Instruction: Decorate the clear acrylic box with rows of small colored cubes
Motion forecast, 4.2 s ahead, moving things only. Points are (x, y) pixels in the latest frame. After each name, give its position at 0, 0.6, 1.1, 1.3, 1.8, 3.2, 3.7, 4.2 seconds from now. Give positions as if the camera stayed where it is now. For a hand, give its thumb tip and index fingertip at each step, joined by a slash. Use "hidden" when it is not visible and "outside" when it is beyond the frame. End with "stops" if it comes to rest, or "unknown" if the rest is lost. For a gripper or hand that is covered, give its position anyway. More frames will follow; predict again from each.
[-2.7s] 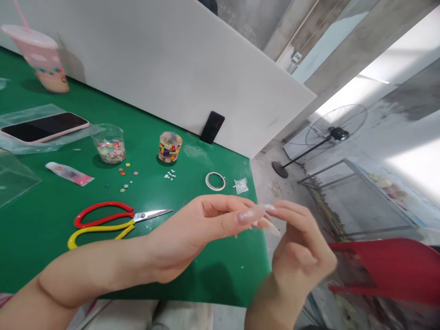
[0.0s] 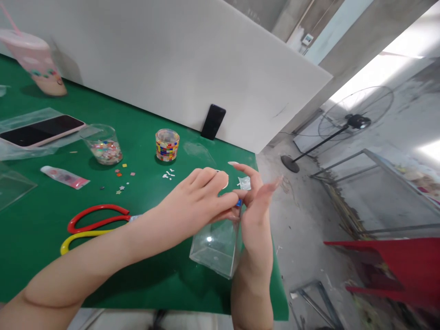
clear acrylic box with rows of colored cubes: (217, 238) (222, 242) (223, 244) (223, 244) (228, 247) (224, 247) (224, 247) (228, 254)
left hand: (235, 202)/(218, 208) (247, 226)/(221, 202) (239, 216)/(226, 219) (234, 211)/(225, 219) (251, 221)/(244, 202) (238, 193)/(230, 201) (240, 227)/(229, 215) (237, 230)/(222, 229)
right hand: (270, 171)/(230, 166) (283, 172)/(229, 168) (281, 173)/(227, 169) (276, 172)/(225, 169) (296, 179)/(240, 169) (290, 179)/(241, 164) (279, 171)/(235, 162) (285, 176)/(236, 164)

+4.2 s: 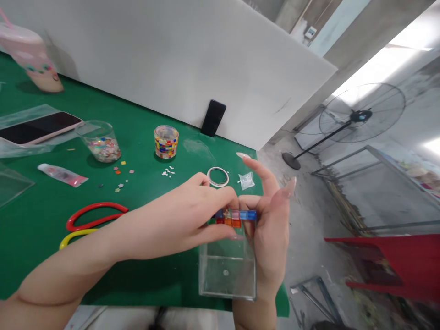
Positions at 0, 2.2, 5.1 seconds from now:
clear acrylic box with rows of colored cubes: (228, 254) (177, 210) (177, 210)
right hand: (288, 172)/(236, 161) (214, 205)/(205, 199) unknown

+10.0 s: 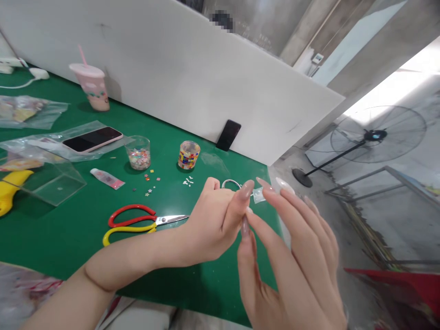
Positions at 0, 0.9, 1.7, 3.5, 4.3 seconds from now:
left hand: (246, 187)/(233, 226) (236, 175)/(225, 233) (253, 184)/(248, 200) unknown
right hand: (252, 228)/(244, 216) (261, 237)/(258, 239) (252, 224)/(242, 227) (275, 229)/(269, 252) (266, 233)/(259, 253)

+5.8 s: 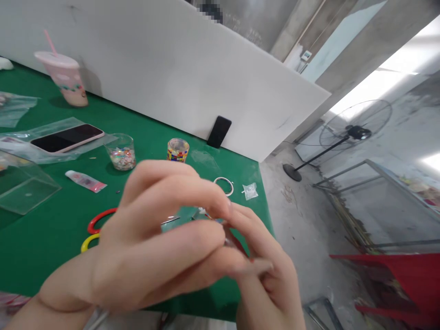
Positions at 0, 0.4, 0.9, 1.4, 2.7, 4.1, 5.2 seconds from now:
left hand: (241, 242)/(221, 235) (246, 260)/(213, 244) (233, 234)/(227, 258) (244, 242)/(213, 254) (255, 251)/(206, 248) (216, 224)/(232, 226) (198, 223)/(211, 221)
right hand: (224, 243)/(210, 215) (214, 261)/(166, 247) (216, 263)/(171, 291) (211, 275)/(161, 311) (203, 260)/(167, 281) (219, 281)/(214, 222) (222, 283)/(219, 219)

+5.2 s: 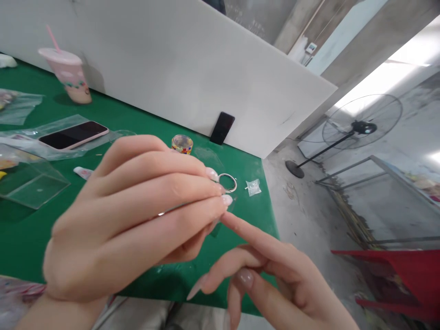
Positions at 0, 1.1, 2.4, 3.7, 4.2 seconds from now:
left hand: (209, 213)/(222, 212) (228, 239)/(238, 219) (214, 216)/(226, 198) (222, 221)/(228, 211) (223, 217)/(227, 210)
right hand: (231, 271)/(230, 209) (240, 296)/(227, 215) (241, 284)/(212, 210) (244, 300)/(216, 208) (255, 280)/(206, 217)

